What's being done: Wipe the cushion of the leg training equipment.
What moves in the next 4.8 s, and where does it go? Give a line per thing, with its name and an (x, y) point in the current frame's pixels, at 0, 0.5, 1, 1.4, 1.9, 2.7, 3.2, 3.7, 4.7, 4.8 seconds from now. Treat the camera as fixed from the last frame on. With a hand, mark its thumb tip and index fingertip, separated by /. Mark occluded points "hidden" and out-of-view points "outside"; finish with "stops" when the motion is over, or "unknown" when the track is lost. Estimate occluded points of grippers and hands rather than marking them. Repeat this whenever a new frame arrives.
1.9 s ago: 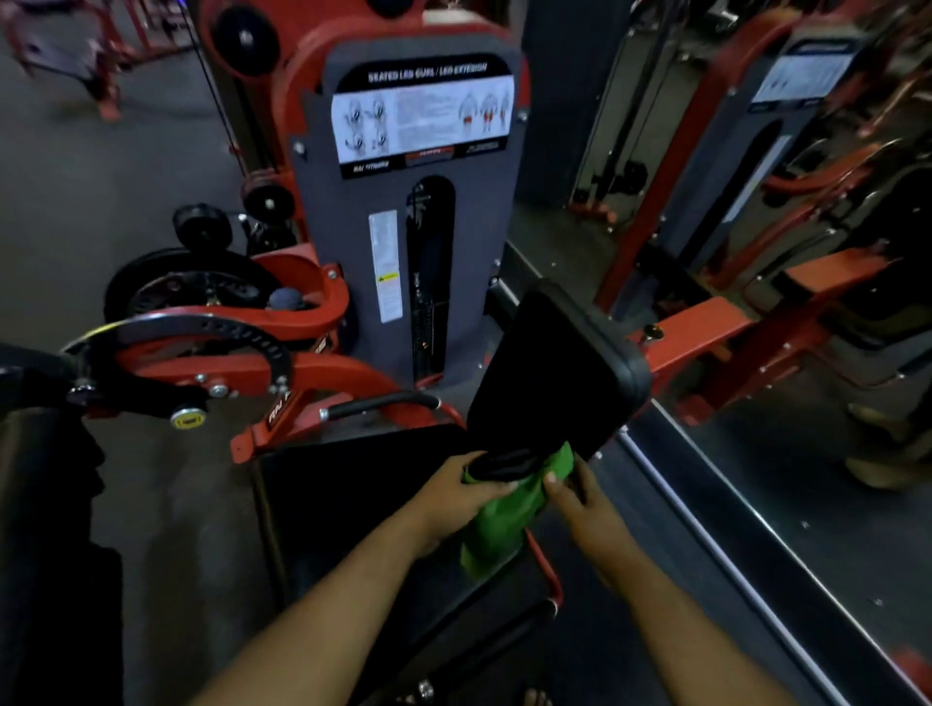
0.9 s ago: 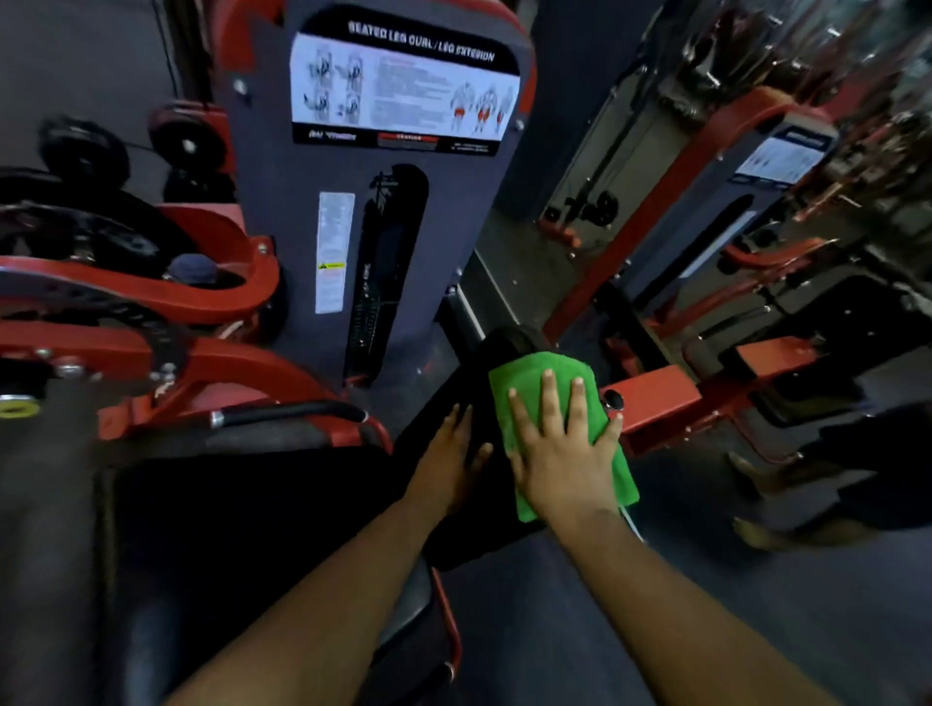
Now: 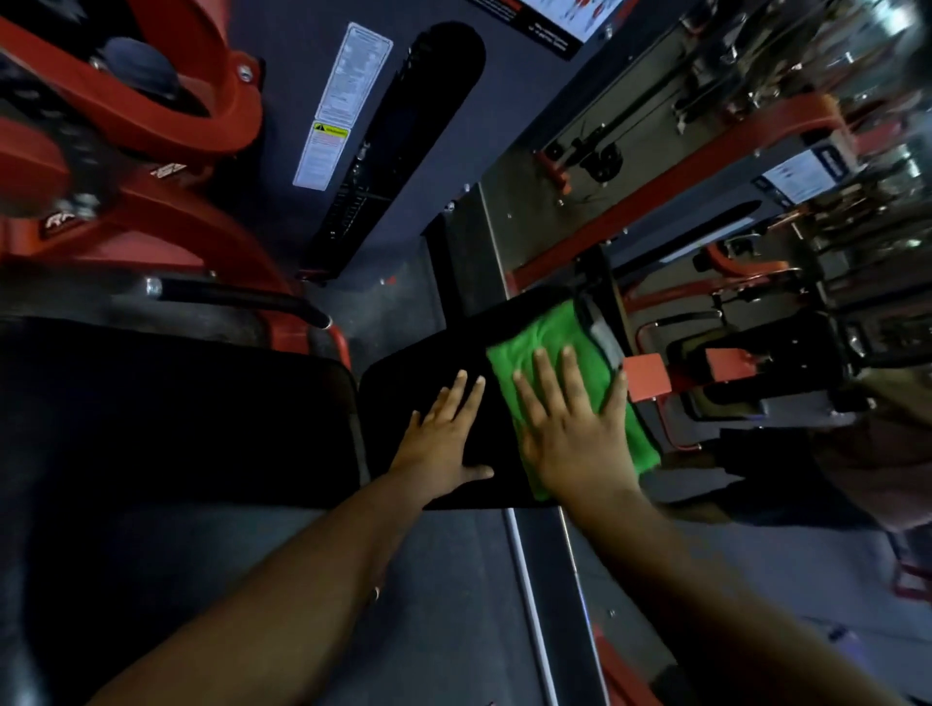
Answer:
green and grey cleaning cloth: (568, 393) (547, 394) (516, 390) (482, 355) (452, 368) (440, 443) (380, 403) (414, 470) (579, 361) (595, 396)
left hand: (491, 475)/(479, 379) (486, 478)/(473, 382) (470, 485)/(453, 391) (450, 492)/(430, 401) (435, 490)/(407, 404) (407, 499)/(376, 430) (356, 505)/(327, 451) (385, 538)/(350, 471) (539, 492)/(514, 392) (538, 496)/(514, 395)
right hand: (526, 429)/(526, 369) (506, 425)/(505, 366) (480, 413)/(478, 358) (446, 369)/(448, 324) (419, 384)/(418, 339) (420, 478)/(412, 435) (356, 428)/(352, 391) (407, 520)/(388, 477) (549, 359)/(561, 291) (560, 401)/(571, 335)

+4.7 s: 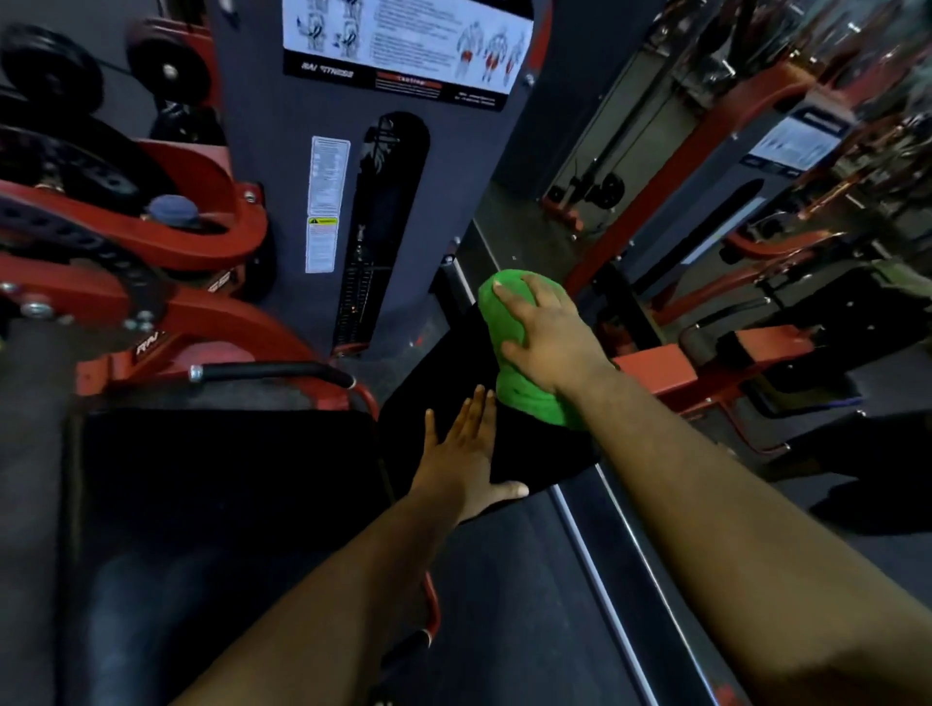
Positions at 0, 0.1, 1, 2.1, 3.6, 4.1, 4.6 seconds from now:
green and grey cleaning cloth: (534, 346) (551, 374) (488, 486) (216, 494) (125, 659) (243, 592) (366, 541)
left hand: (527, 481)/(485, 391) (526, 486)/(486, 393) (467, 500)/(497, 508) (147, 594)/(108, 555) (29, 658)/outside (163, 644)/(119, 598) (171, 648)/(132, 598)
right hand: (504, 351)/(501, 288) (520, 385)/(514, 322) (475, 536)/(471, 457) (193, 506)/(209, 464) outside/(80, 692) (212, 619)/(224, 564) (345, 533)/(367, 503)

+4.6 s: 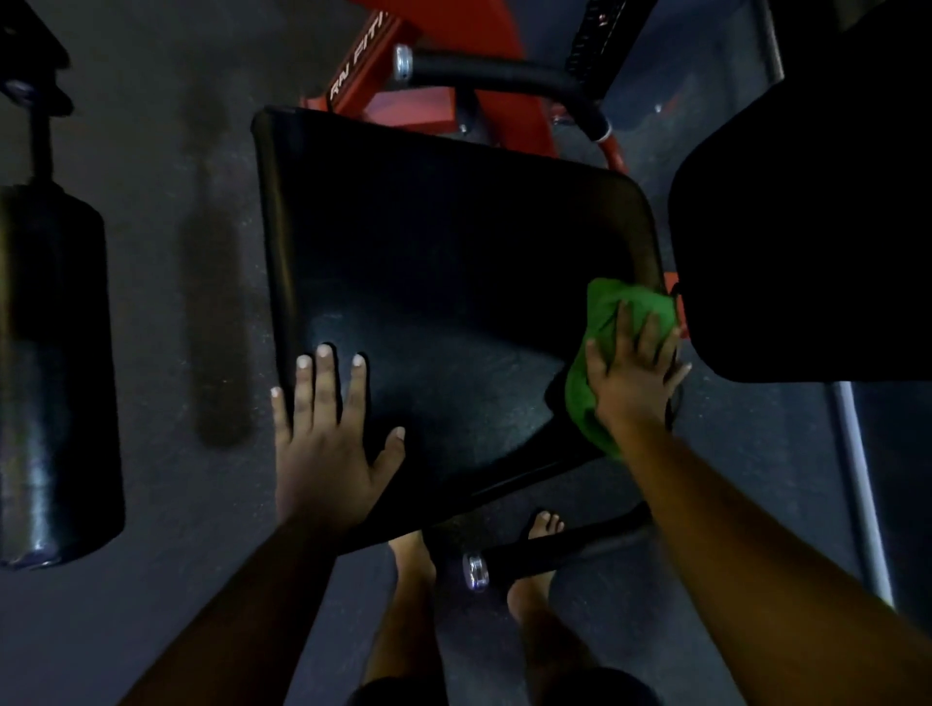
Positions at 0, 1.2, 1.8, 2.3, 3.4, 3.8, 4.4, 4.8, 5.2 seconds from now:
green and grey cleaning cloth: (622, 361) (383, 305) (573, 375) (449, 518) outside outside outside outside outside
left hand: (396, 429)/(350, 361) (373, 429)/(328, 363) (388, 433)/(348, 362) (435, 547)/(374, 445) outside outside outside outside outside
right hand: (594, 343)/(627, 309) (359, 334)/(347, 271) (552, 375)/(575, 337) (453, 511)/(435, 446) outside outside outside outside outside

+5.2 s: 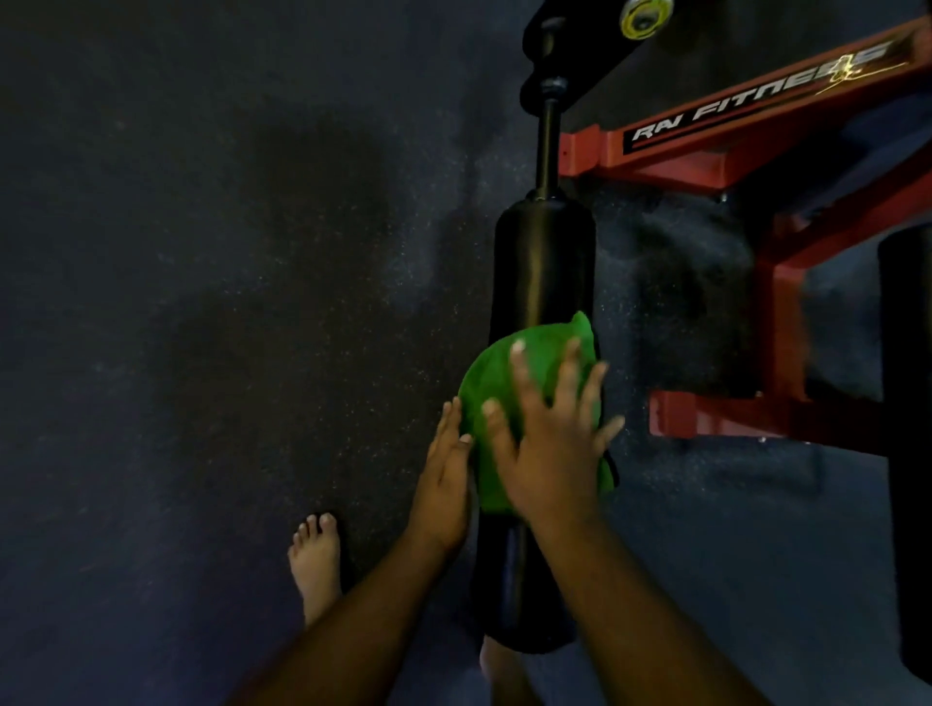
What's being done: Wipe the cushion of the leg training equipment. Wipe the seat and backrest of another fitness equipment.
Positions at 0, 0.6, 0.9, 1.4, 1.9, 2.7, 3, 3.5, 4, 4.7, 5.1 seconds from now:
green and grey cleaning cloth: (536, 412) (549, 264) (555, 343) (562, 436) (540, 385) outside hidden hidden hidden hidden hidden
left hand: (464, 436)/(454, 400) (508, 397)/(484, 365) (521, 393)/(499, 365) (524, 395)/(491, 369) (480, 418)/(454, 400) outside unknown
right hand: (488, 409)/(522, 350) (531, 294)/(555, 234) (541, 335)/(577, 285) (553, 432)/(590, 387) (520, 424)/(509, 373) outside unknown

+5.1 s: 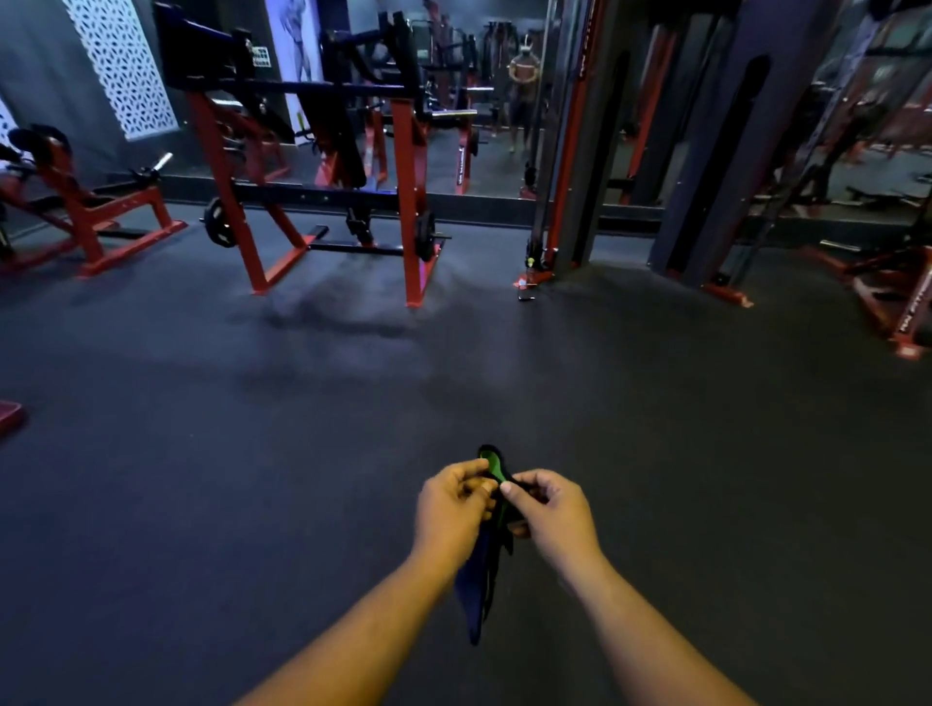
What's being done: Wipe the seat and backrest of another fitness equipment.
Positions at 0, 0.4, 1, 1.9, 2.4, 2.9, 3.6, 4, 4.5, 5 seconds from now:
green and grey cleaning cloth: (485, 536) (501, 397) (487, 275) (502, 198) (501, 161) (501, 155) (494, 150) (493, 138) (511, 137) (522, 137)
left hand: (489, 488)/(488, 465) (499, 373)/(493, 353) (489, 252)/(484, 238) (493, 177)/(490, 162) (496, 158)/(494, 159) (503, 146)/(504, 146) (493, 140)/(495, 138) (492, 133)/(495, 132) (508, 132)/(506, 132) (520, 131)/(520, 130)
right hand: (503, 488)/(506, 488) (515, 357)/(514, 359) (493, 251)/(494, 254) (509, 188)/(511, 185) (500, 139)/(501, 139) (513, 142)/(509, 154) (500, 144)/(497, 149) (506, 137)/(508, 134) (515, 132)/(515, 135) (529, 135)/(531, 131)

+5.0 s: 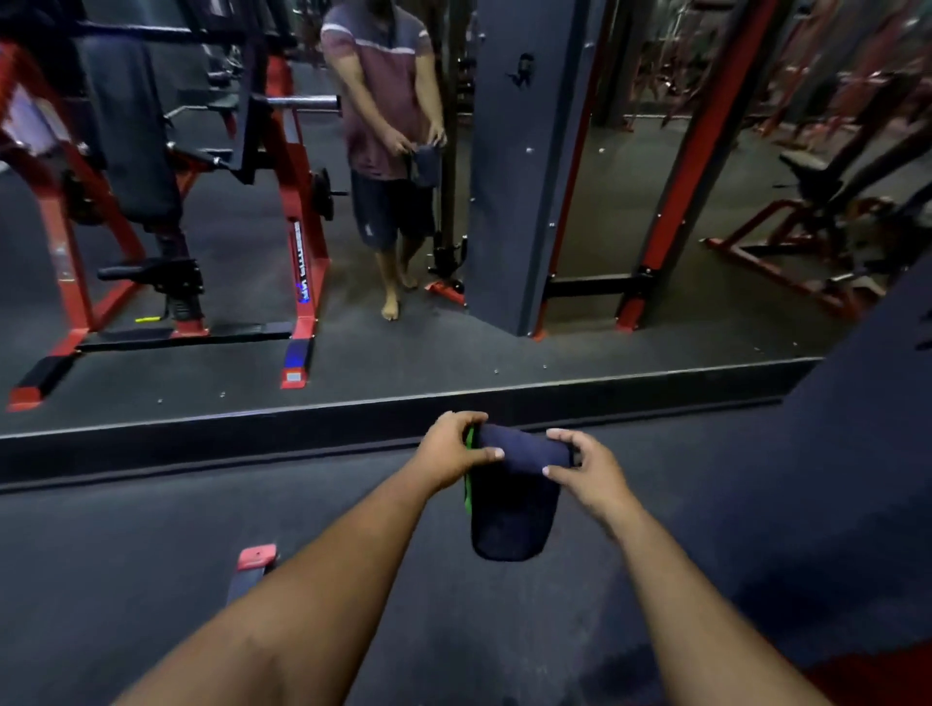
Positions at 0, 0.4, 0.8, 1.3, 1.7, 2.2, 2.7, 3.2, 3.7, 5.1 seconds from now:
green and grey cleaning cloth: (514, 488) (442, 342) (319, 296) (88, 328) outside outside outside outside outside outside
left hand: (498, 457)/(485, 421) (424, 322)/(411, 318) (303, 287)/(300, 290) (72, 326)/(50, 325) outside outside outside outside outside outside
right hand: (550, 481)/(549, 443) (473, 311)/(473, 305) (306, 241)/(301, 252) (83, 305)/(90, 309) outside outside outside outside outside outside

